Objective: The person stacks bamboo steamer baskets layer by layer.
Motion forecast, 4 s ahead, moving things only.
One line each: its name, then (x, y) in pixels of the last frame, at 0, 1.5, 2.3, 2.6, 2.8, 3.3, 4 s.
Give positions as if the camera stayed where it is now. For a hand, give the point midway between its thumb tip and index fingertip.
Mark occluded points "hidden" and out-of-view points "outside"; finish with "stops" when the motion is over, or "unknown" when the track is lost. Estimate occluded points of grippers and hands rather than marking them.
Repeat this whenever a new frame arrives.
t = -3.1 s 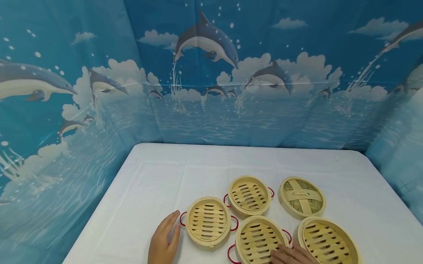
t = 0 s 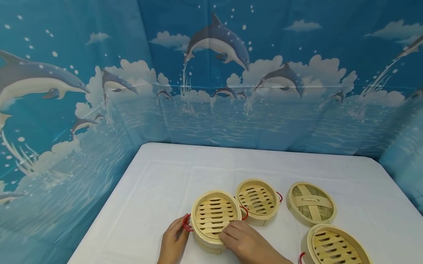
right hand: (225, 245) (224, 241) (222, 242) (221, 242) (221, 242) (221, 241) (261, 240)

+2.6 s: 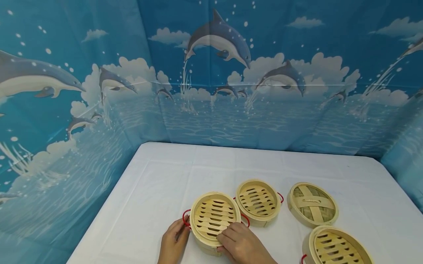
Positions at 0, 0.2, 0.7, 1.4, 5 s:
bamboo steamer basket with red handles: (215, 219) (215, 219) (214, 219) (224, 215) (224, 215)
left hand: (195, 221) (196, 221) (196, 221) (197, 221) (194, 209)
right hand: (222, 244) (222, 244) (221, 243) (262, 242) unknown

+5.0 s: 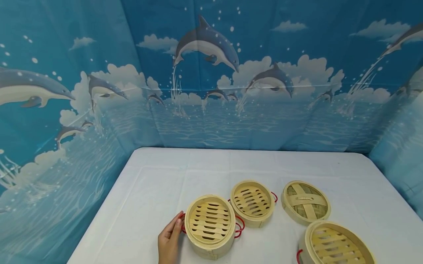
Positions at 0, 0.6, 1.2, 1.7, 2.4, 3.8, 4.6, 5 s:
bamboo steamer basket with red handles: hidden (306, 226) (238, 210) (220, 209) (207, 212) stops

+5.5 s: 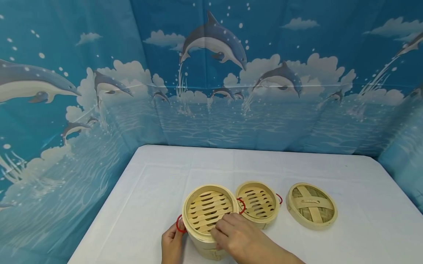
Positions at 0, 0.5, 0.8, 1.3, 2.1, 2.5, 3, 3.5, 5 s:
left hand: (193, 220) (193, 220) (193, 221) (194, 220) (194, 220) (193, 220) (193, 220) (179, 213) (187, 215)
right hand: (220, 241) (218, 239) (218, 238) (218, 242) (216, 242) (214, 240) (215, 239) (214, 241) (277, 209)

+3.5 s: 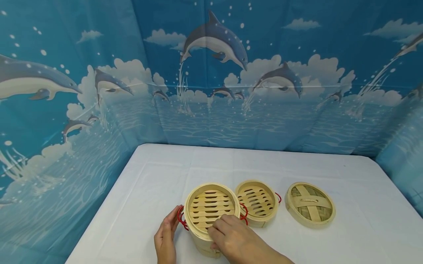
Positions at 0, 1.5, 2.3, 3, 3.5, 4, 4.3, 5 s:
bamboo steamer basket with red handles: (212, 210) (204, 235) stops
bamboo steamer basket with red handles: (256, 202) (256, 202) (256, 201) (257, 201) (270, 183) (253, 175) (234, 184) (215, 195)
right hand: (214, 239) (276, 208) (268, 223) (266, 218) (272, 199) (257, 199) (235, 208) (214, 223)

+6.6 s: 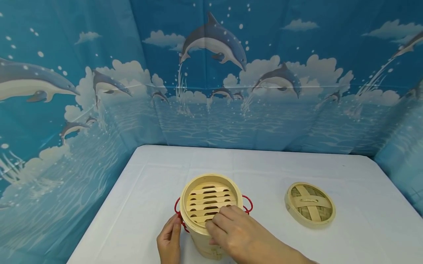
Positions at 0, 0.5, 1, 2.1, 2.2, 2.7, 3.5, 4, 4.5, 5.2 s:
woven bamboo steamer lid: (310, 203) (310, 203) (310, 203) (310, 203) (310, 203) (308, 203) (311, 203) (291, 171) (252, 177) (219, 197)
right hand: (213, 232) (215, 232) (248, 201) (314, 206) (315, 206) (314, 202) (310, 196) (289, 164) (255, 172) (222, 189)

